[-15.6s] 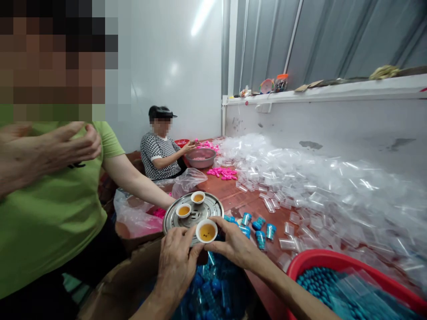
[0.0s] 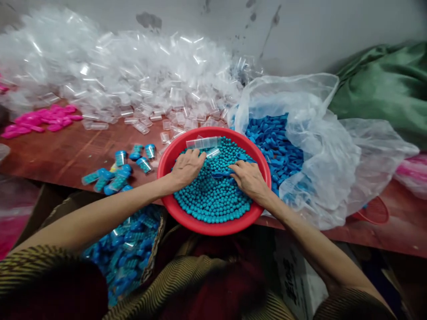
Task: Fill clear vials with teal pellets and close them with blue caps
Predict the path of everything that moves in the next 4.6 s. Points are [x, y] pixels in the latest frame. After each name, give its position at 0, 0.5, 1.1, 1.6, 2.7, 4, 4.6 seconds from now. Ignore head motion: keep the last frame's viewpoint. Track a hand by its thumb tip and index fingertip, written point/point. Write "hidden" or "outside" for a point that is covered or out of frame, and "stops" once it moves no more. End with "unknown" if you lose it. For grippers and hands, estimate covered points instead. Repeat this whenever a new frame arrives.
clear plastic vial: [212, 154] [214, 176] [228, 169] [222, 178] [224, 179] [220, 186] [180, 181]
blue plastic cap: hidden hidden [222, 170] [220, 174] [220, 176] [217, 178] [186, 176]
left hand: [201, 163]/[202, 160] [214, 182]/[211, 180] [226, 177]/[220, 176] [223, 183]/[220, 176] [222, 181]/[220, 173] [226, 178]/[223, 176] [153, 162]/[153, 153]
right hand: [231, 174]/[228, 169] [221, 171]/[220, 174] [225, 176]/[215, 164] [227, 178]/[216, 173] [231, 181]/[226, 167] [210, 202]/[214, 171] [230, 177]/[226, 168]

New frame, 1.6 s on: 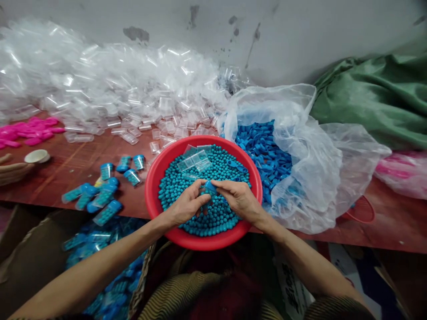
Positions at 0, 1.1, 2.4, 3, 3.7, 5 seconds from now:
clear plastic vial: [206, 196] [208, 197] [208, 201] [167, 198] [130, 195] [130, 195]
blue plastic cap: [209, 187] [210, 189] [207, 191] [175, 191] [140, 191] [140, 191]
left hand: [214, 195]/[211, 187] [212, 193]/[210, 185] [216, 191]/[213, 188] [140, 177]/[140, 167] [206, 187]/[205, 186] [211, 189]/[208, 189]
right hand: [218, 190]/[206, 185] [222, 193]/[216, 178] [201, 217]/[204, 183] [222, 188]/[217, 178] [238, 184]/[232, 175] [220, 185]/[219, 185]

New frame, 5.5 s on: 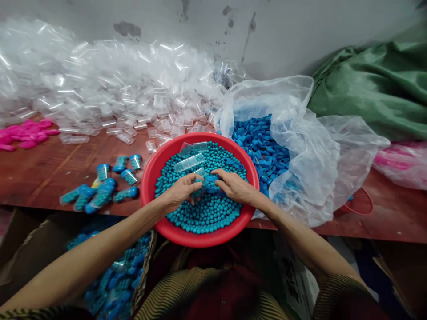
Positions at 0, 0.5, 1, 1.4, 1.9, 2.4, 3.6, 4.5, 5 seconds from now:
clear plastic vial: [198, 188] [202, 191] [204, 189] [205, 191] [203, 193] [203, 195] [204, 194] [75, 180] [75, 180]
blue plastic cap: [211, 180] [207, 181] [210, 178] [211, 182] [207, 183] [206, 184] [203, 184] [63, 179] [63, 179]
clear plastic vial: hidden hidden hidden hidden hidden hidden hidden [198, 174] [192, 182]
left hand: [208, 185]/[204, 183] [211, 186]/[207, 178] [211, 189]/[209, 174] [213, 190]/[212, 179] [213, 188]/[209, 174] [212, 186]/[210, 178] [214, 185]/[211, 182] [175, 171]/[175, 169] [196, 174]/[195, 178]
right hand: [213, 184]/[206, 179] [213, 184]/[206, 183] [218, 182]/[210, 173] [219, 185]/[211, 182] [217, 187]/[209, 185] [218, 189]/[209, 189] [196, 208]/[203, 174] [209, 174]/[204, 174] [195, 174]/[198, 171]

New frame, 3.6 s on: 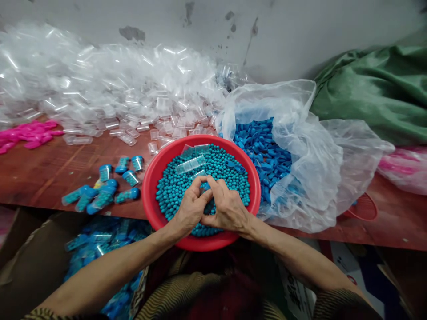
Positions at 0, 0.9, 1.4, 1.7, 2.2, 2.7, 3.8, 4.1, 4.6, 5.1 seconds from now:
clear plastic vial: [206, 197] [78, 180] stops
blue plastic cap: [206, 187] [67, 179] stops
clear plastic vial: hidden [200, 176] [194, 184] [195, 181] [210, 188] [211, 186] [215, 186] [212, 187] [211, 192] [207, 193]
blue plastic cap: hidden hidden hidden hidden hidden [222, 177] [227, 176] [220, 177] [215, 183] [210, 184]
left hand: [216, 188]/[213, 184] [177, 173]/[177, 171] [198, 176]/[197, 180] [198, 170]/[198, 174] [213, 195]/[209, 193] [215, 185]/[214, 184] [226, 182]/[221, 182] [221, 182]/[218, 181] [221, 189]/[219, 175] [215, 189]/[212, 180]
right hand: [197, 211]/[205, 177] [211, 177]/[206, 176] [197, 176]/[200, 173] [195, 179]/[194, 176] [224, 190]/[223, 188] [220, 183]/[216, 179] [230, 180]/[224, 171] [224, 182]/[219, 176] [222, 185]/[215, 189] [225, 188]/[216, 175]

